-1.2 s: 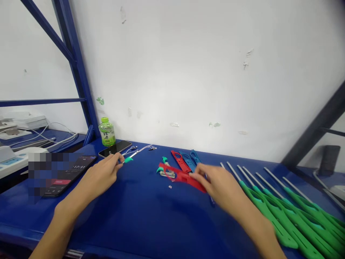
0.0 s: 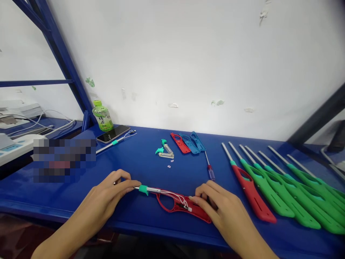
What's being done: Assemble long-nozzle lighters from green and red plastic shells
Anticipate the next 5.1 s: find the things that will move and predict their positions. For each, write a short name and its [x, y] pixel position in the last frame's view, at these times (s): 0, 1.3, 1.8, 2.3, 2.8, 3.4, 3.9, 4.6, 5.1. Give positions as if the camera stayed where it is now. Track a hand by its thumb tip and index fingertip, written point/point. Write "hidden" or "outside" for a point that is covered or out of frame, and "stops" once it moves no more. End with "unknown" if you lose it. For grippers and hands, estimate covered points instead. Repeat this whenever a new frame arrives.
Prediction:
metal nozzle with green collar and wires: [143, 190] [155, 191] [154, 191] [160, 194] [148, 192] stops
clear gas cartridge: [166, 155] [166, 155] [166, 155] [166, 155] [166, 155] [166, 154] [161, 157] [154, 168] [154, 168]
green plastic trigger: [160, 150] [160, 150] [160, 150] [160, 150] [160, 150] [160, 150] [160, 150] [159, 150] [179, 182]
left hand: [129, 187]/[140, 185] [152, 186]/[159, 192] [151, 186]/[155, 194] [155, 190]/[161, 198] [160, 159]/[164, 159] [165, 158]/[165, 149] [160, 159]/[159, 158] [160, 153]/[159, 145] [169, 174]/[174, 178]
right hand: [192, 195]/[198, 203] [193, 193]/[196, 202] [192, 193]/[196, 202] [186, 208]/[189, 208] [192, 203]/[192, 209] [191, 202]/[191, 208] [192, 203]/[192, 209] stops

